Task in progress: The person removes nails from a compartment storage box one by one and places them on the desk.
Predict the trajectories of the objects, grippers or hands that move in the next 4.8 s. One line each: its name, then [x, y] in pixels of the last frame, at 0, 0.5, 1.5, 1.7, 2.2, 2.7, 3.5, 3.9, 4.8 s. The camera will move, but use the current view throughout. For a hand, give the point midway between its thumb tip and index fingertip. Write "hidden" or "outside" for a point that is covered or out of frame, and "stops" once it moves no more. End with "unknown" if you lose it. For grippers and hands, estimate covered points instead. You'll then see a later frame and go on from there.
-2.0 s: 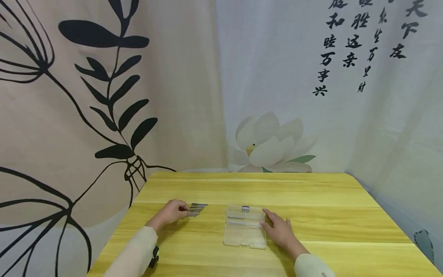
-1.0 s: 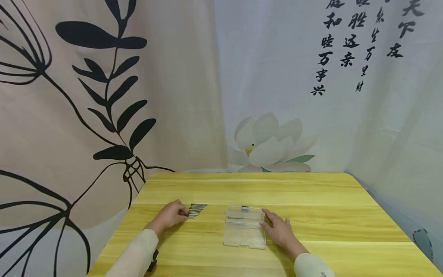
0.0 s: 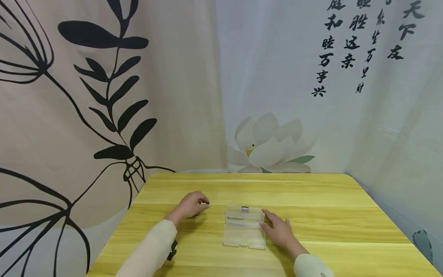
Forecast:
silver metal nail: [235, 219] [235, 219] [235, 219] [235, 219] [235, 219] [237, 219] [237, 220] [238, 221] [235, 208]
left hand: [206, 205] [221, 209] [231, 217] [231, 218] [231, 218] [231, 218] [230, 220] [230, 219] [228, 209]

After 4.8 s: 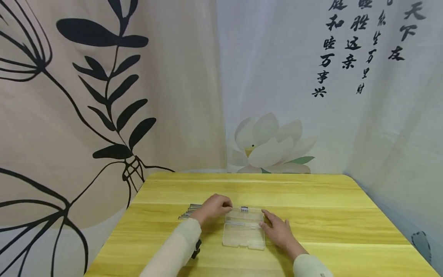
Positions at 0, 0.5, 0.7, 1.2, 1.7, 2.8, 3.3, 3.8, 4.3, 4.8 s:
silver metal nail: [235, 209] [225, 206] [220, 206] [200, 208] [188, 217] [187, 219] hidden hidden hidden hidden
left hand: [228, 209] [218, 207] [213, 206] [194, 209] [182, 216] [182, 219] [194, 209] [219, 208] [228, 215] [230, 218]

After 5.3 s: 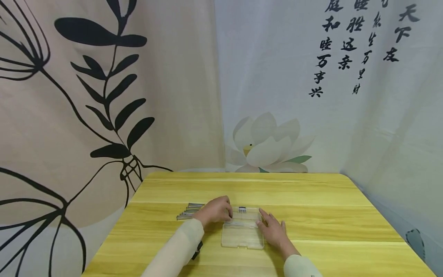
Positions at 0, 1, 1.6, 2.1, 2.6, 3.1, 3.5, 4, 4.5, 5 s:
silver metal nail: [235, 221] [235, 220] [227, 205] [210, 203] [189, 212] [187, 220] stops
left hand: [228, 220] [229, 218] [220, 207] [203, 203] [182, 212] [182, 218] [181, 219] [204, 207] [227, 214] [229, 219]

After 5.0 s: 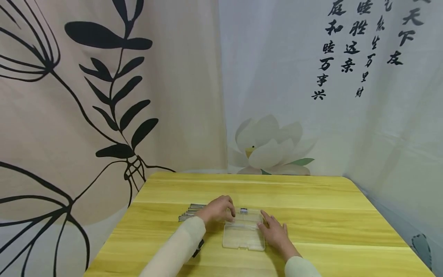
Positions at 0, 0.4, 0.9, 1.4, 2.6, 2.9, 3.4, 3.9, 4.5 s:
silver metal nail: hidden hidden [236, 222] [237, 221] [237, 219] [236, 219] [226, 207] [208, 201] hidden
left hand: [230, 220] [230, 221] [230, 221] [230, 221] [231, 217] [230, 216] [219, 208] [201, 202] unknown

